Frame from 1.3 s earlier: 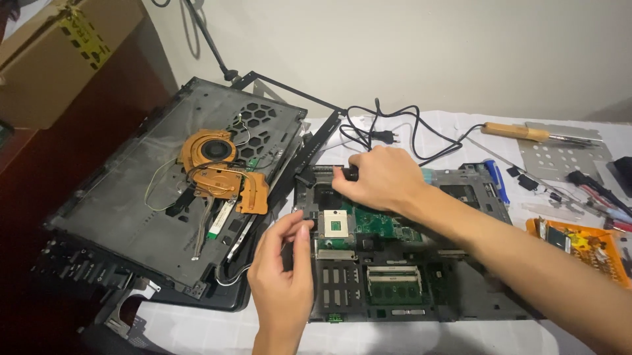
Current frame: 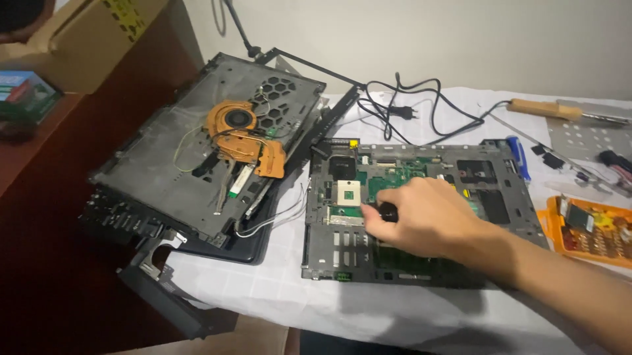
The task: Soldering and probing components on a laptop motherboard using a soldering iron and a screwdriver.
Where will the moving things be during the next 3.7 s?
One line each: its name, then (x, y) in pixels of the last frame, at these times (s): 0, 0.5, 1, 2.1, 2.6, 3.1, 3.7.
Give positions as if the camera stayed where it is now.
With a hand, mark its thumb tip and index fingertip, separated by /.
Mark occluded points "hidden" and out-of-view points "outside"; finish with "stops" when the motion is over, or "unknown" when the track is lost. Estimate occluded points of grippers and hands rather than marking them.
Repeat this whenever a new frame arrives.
small translucent greenish bottle with black cap: (420, 212) (513, 236) (554, 230) outside hidden hidden outside
right hand: (366, 213)/(402, 226) (442, 227)/(460, 231) (486, 213)/(513, 231) outside unknown

